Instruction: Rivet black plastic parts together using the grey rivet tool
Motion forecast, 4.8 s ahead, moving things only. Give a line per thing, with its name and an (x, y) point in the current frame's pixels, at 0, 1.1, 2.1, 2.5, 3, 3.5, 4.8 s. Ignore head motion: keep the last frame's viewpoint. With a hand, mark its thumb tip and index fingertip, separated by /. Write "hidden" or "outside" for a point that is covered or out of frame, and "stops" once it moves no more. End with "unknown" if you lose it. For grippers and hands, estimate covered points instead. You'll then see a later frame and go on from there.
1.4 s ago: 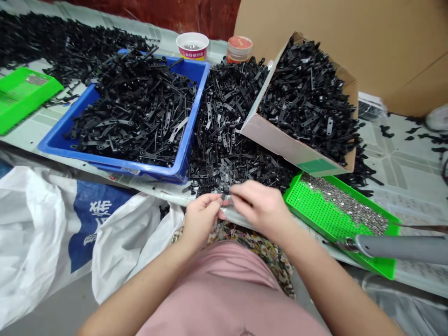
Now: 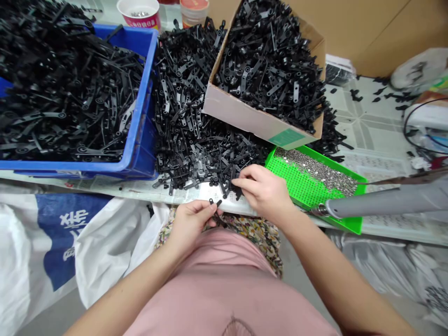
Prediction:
grey rivet tool: (399, 199) (399, 199) (399, 199) (399, 199) (399, 199) outside outside
black plastic linkage assembly: (217, 212) (236, 218) (241, 220) (247, 222) (253, 227) (274, 226) (323, 224)
left hand: (217, 206)/(219, 214) (238, 215)/(238, 222) (245, 212)/(244, 205) (250, 217)/(252, 208) (260, 227)/(260, 218) (282, 217)/(277, 224) (329, 215)/(322, 222)
right hand: (240, 185)/(232, 186) (237, 197)/(250, 202) (263, 204)/(255, 190) (257, 208)/(250, 195) (260, 208)/(253, 196) (377, 212)/(389, 192) (390, 197)/(363, 188)

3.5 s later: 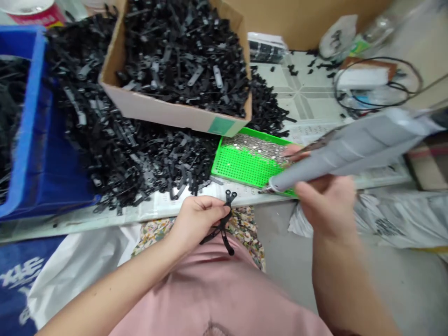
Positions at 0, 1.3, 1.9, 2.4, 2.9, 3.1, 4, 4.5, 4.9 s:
grey rivet tool: (357, 147) outside (422, 144) (419, 142) (445, 140) (446, 142) (433, 146) (425, 145) (436, 144)
black plastic linkage assembly: (225, 220) (274, 202) (276, 202) (276, 202) (277, 194) stops
left hand: (230, 209)/(228, 217) (277, 192)/(273, 200) (278, 190)/(272, 202) (279, 191)/(274, 202) (278, 186)/(274, 200) (279, 186)/(275, 200) stops
right hand: (293, 185)/(301, 164) (314, 165)/(299, 160) (398, 159)/(374, 149) (378, 167)/(352, 152) (391, 154)/(372, 142) (374, 155)/(352, 144) (413, 157)/(387, 147) (393, 160)/(378, 149) unknown

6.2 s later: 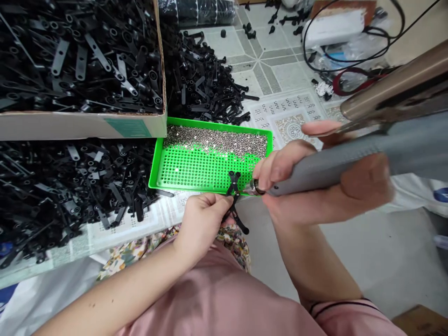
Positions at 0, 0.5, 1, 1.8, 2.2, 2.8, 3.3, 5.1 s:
grey rivet tool: hidden hidden hidden (437, 168) (419, 162) hidden hidden hidden
black plastic linkage assembly: (233, 200) (234, 201) (233, 205) (231, 195) (229, 193) (234, 193) (235, 194) outside
left hand: (232, 196)/(230, 214) (232, 197)/(229, 216) (231, 194)/(232, 213) (239, 203)/(232, 202) (237, 202)/(234, 207) stops
right hand: (399, 149)/(335, 131) (329, 166)/(303, 139) (309, 200)/(255, 156) (321, 164)/(311, 162) (330, 161)/(316, 157) (360, 171)/(317, 147) (345, 186)/(296, 148) unknown

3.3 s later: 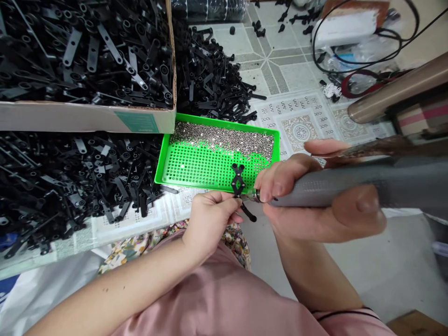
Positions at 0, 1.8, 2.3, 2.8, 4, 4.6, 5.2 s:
grey rivet tool: (382, 184) hidden hidden hidden (310, 152) stops
black plastic linkage assembly: (239, 193) outside hidden hidden hidden hidden hidden
black plastic linkage assembly: hidden hidden hidden hidden outside (77, 257) (105, 242)

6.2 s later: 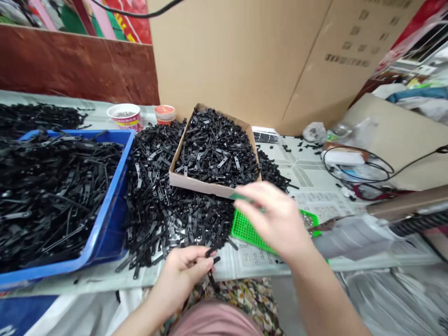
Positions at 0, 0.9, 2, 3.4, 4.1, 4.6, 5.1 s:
grey rivet tool: (357, 238) (357, 238) (357, 238) (441, 255) (407, 255) (402, 260) (397, 257)
black plastic linkage assembly: (211, 265) (225, 251) (250, 280) (296, 275) stops
left hand: (216, 260)/(216, 271) (230, 251)/(226, 242) (258, 267)/(258, 282) (296, 261)/(297, 272) stops
right hand: (235, 204)/(231, 195) (233, 247)/(226, 233) (302, 280)/(294, 255) (394, 248)/(367, 238) (389, 252)/(365, 235) (393, 257)/(363, 235) (368, 256)/(344, 237)

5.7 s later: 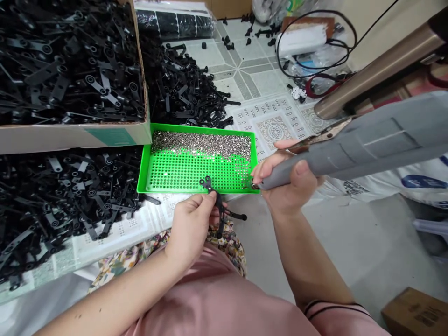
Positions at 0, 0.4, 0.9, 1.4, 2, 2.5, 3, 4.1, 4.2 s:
grey rivet tool: (364, 145) (361, 160) hidden hidden (346, 149) (355, 148) (345, 156) hidden hidden
right hand: (298, 162)/(283, 147) (302, 166)/(289, 158) (318, 152)/(285, 142) (292, 160)/(271, 148) (330, 155)/(298, 138) (301, 159)/(289, 152) (321, 156)/(301, 144) (268, 182)/(232, 157) (260, 202)/(227, 161)

